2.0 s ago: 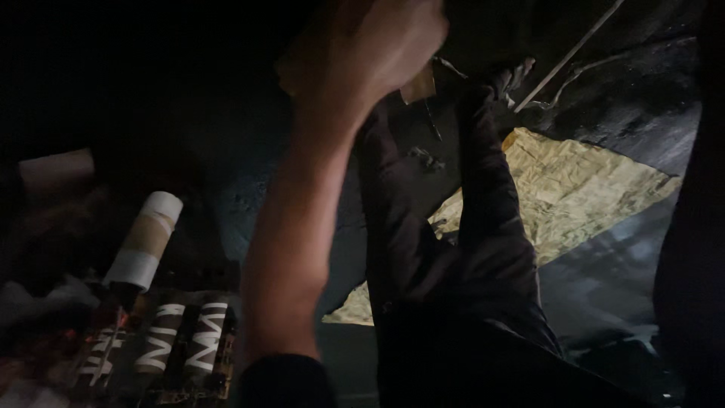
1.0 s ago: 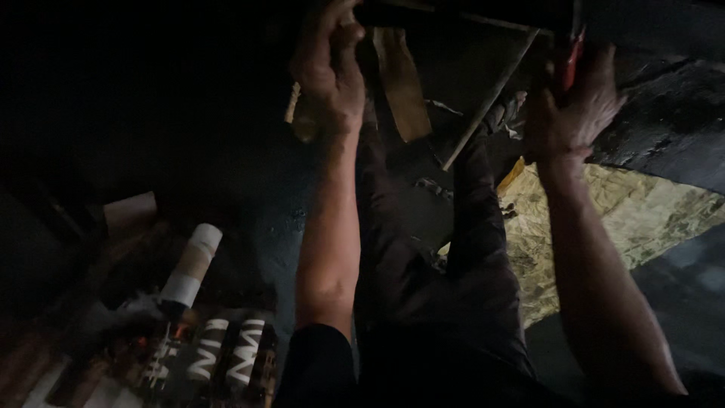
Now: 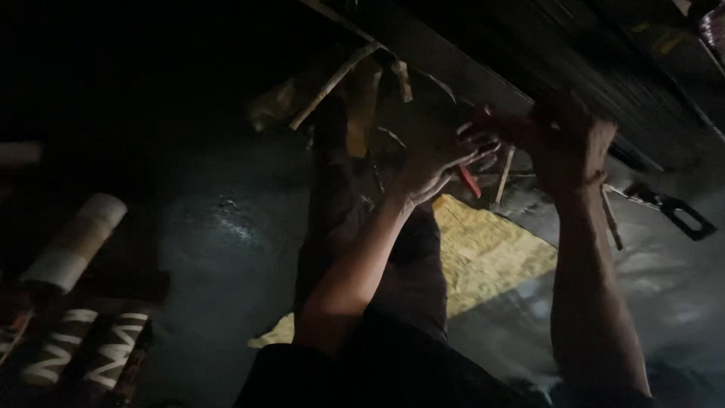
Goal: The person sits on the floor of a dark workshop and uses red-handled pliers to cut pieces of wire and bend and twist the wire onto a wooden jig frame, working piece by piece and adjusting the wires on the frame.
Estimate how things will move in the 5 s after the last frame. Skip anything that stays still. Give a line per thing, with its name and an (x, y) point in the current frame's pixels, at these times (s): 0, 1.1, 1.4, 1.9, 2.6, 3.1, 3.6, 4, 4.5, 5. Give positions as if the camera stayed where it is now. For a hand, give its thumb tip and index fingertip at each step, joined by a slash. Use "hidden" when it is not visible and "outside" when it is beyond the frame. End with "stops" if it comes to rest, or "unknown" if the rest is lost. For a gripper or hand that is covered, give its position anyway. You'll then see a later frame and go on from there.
red-handled pliers: (481, 142) (463, 89) (436, 102) (427, 98) (411, 108) (392, 127) (395, 104) (402, 94) (400, 108) (358, 133)
paper-wrapped wire lead: (402, 79) hidden hidden hidden (407, 44) (397, 43) (401, 44) (399, 44) (392, 52) (396, 54)
left hand: (467, 149)/(481, 128) (489, 69)/(501, 83) (455, 115)/(460, 126) (444, 108)/(437, 126) (433, 97)/(431, 128) (404, 149)/(408, 136) (409, 153)/(411, 144) (424, 169)/(416, 135) (382, 115)/(407, 103) (362, 169)/(353, 146)
right hand: (498, 123)/(525, 117) (488, 151)/(521, 102) (426, 165)/(471, 122) (406, 140)/(436, 101) (403, 172)/(434, 125) (406, 149)/(426, 121) (387, 94)/(398, 103) (368, 122)/(403, 116) (381, 139)/(428, 108) (338, 157)/(336, 143)

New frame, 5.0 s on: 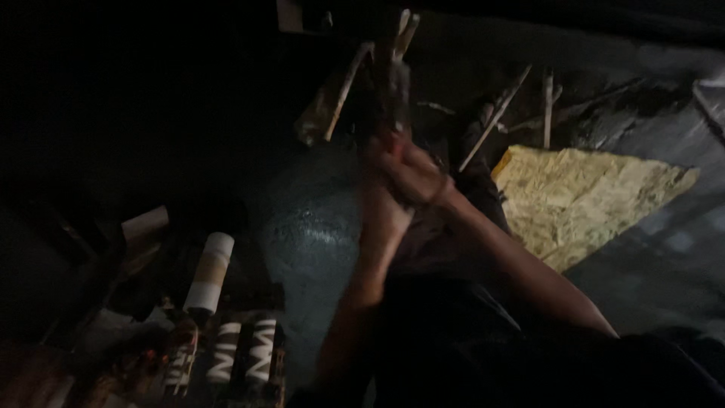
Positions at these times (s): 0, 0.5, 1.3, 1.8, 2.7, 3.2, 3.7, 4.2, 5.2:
red-handled pliers: (394, 119) (362, 78) (396, 113) (412, 94) (401, 116) (502, 209) (509, 207) (519, 194) (589, 94)
paper-wrapped wire lead: (406, 34) (411, 38) (401, 37) (399, 40) (386, 35) stops
paper-wrapped wire lead: (547, 109) (547, 109) (547, 109) (547, 109) (547, 109) (547, 109) (512, 91) (501, 107) (546, 87)
left hand: (406, 152)/(392, 133) (336, 99)/(324, 81) (400, 159)/(393, 125) (442, 124)/(421, 91) (428, 183)/(415, 152) (481, 80)/(521, 75) (499, 90)/(522, 89) (470, 67)/(478, 67) (586, 102)/(604, 78)
right hand: (382, 148)/(377, 135) (332, 89)/(330, 82) (371, 143)/(381, 129) (401, 123)/(417, 91) (397, 153)/(406, 133) (489, 227)/(499, 216) (495, 215)/(504, 206) (507, 210)/(517, 197) (586, 116)/(663, 79)

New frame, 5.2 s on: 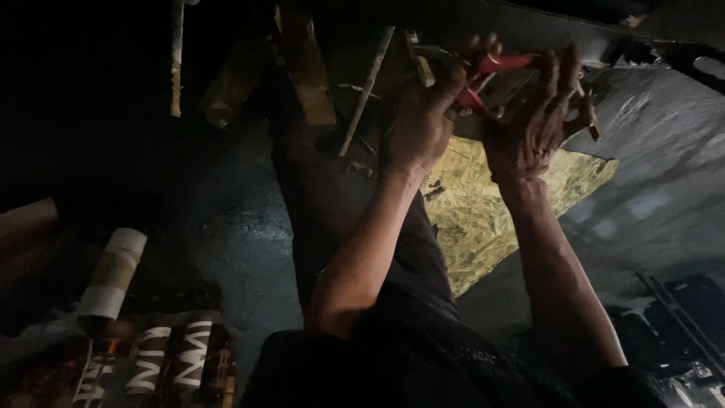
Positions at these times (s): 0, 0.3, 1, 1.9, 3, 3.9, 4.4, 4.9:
red-handled pliers: (473, 74) (488, 71) (455, 71) (448, 66) (441, 73) stops
paper-wrapped wire lead: (421, 62) (423, 60) (421, 41) (424, 52) hidden (440, 17) (424, 36) (439, 20)
left hand: (464, 81)/(483, 54) (470, 59)/(504, 42) (473, 75)/(483, 75) (454, 84)/(464, 67) (450, 56)/(464, 81) (472, 68)/(449, 81) (460, 65)/(450, 100) (469, 81)/(451, 72)
right hand: (479, 100)/(546, 59) (494, 100)/(556, 56) (457, 114)/(496, 69) (446, 116)/(475, 65) (438, 125)/(472, 79) (418, 107)/(435, 67) (426, 126)/(447, 94) (427, 125)/(449, 77)

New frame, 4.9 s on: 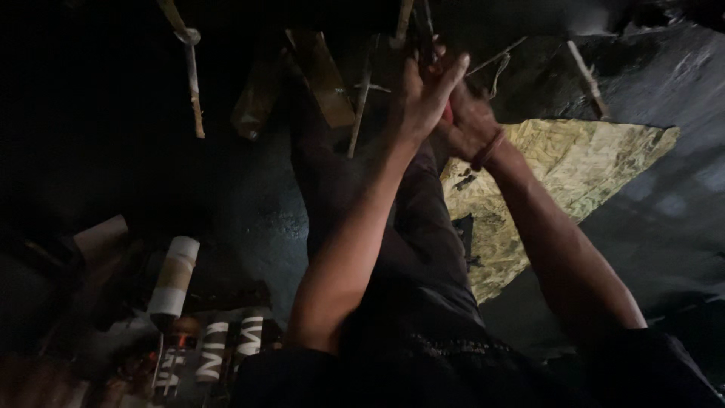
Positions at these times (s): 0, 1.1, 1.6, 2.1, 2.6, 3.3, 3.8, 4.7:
red-handled pliers: (433, 62) (429, 59) (396, 93) (461, 194) (448, 176) (446, 157) (451, 174) (507, 55)
paper-wrapped wire lead: (587, 78) (587, 78) (587, 78) (587, 78) (590, 70) (619, 47) (605, 37) (582, 20)
left hand: (465, 67)/(449, 60) (449, 56)/(449, 49) (426, 95)/(421, 90) (510, 57)/(545, 59) (524, 69)/(522, 51) (538, 16)/(519, 31) (411, 124)/(388, 82) (533, 76)/(508, 92)
right hand: (428, 117)/(447, 65) (423, 111)/(439, 88) (404, 140)/(410, 107) (441, 217)/(437, 222) (435, 203)/(434, 196) (433, 185)/(438, 177) (429, 201)/(436, 182) (494, 95)/(517, 52)

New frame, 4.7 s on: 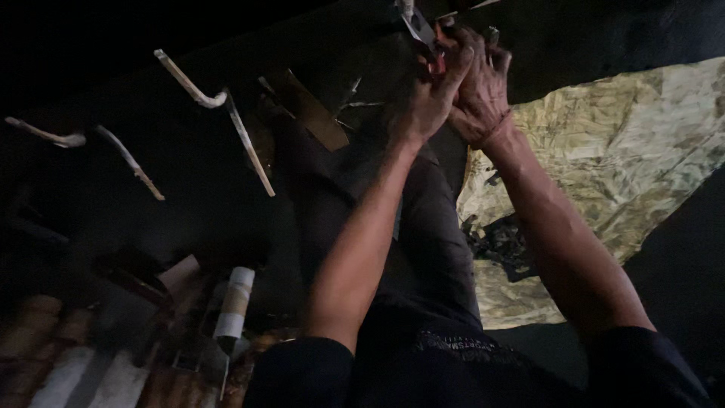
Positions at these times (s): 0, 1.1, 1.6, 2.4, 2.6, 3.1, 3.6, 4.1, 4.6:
red-handled pliers: (433, 48) (474, 68) (469, 104) (343, 79) (345, 75) (349, 61) (394, 97) (223, 104) (218, 109)
paper-wrapped wire lead: (186, 82) (186, 82) (186, 82) (221, 74) (237, 76) (227, 71) (215, 66) stops
paper-wrapped wire lead: (406, 9) hidden (390, 0) stops
left hand: (467, 62)/(453, 85) (498, 47)/(486, 75) (461, 132)/(460, 112) (331, 85)/(341, 79) (323, 74)/(340, 75) (282, 32)/(329, 37) (152, 106)/(157, 100) (181, 118)/(211, 100) (159, 119)/(204, 104)
right hand: (431, 94)/(445, 40) (470, 116)/(479, 94) (441, 150)/(446, 140) (357, 118)/(361, 66) (360, 112)/(375, 64) (383, 98)/(360, 49) (385, 131)/(390, 119) (252, 131)/(246, 78) (227, 129)/(256, 87)

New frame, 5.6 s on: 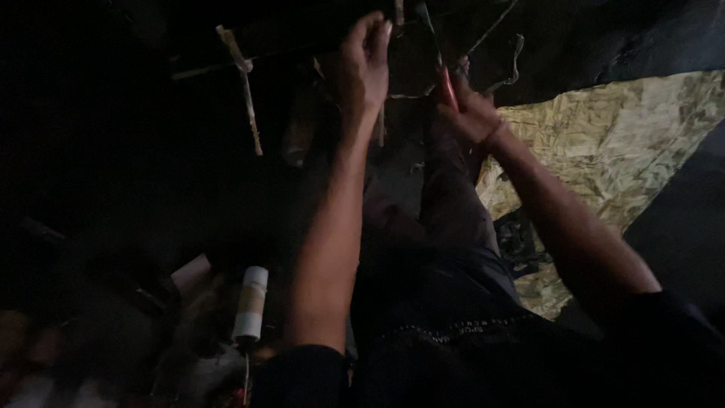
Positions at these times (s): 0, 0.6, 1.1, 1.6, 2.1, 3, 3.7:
red-handled pliers: (444, 77) (419, 55) (413, 65) (400, 87) (397, 82) (422, 105) (467, 107)
paper-wrapped wire lead: (399, 14) (380, 13) (369, 26) (376, 11) (364, 12) (345, 13) (235, 60)
left hand: (386, 31)/(383, 19) (390, 24)/(376, 17) (361, 32)/(368, 26) outside outside (359, 19)/(358, 23) (204, 29)/(206, 28)
right hand: (435, 106)/(443, 64) (424, 90)/(430, 59) (411, 102)/(426, 69) (404, 122)/(417, 87) (405, 115)/(411, 67) (419, 135)/(427, 111) (459, 131)/(460, 121)

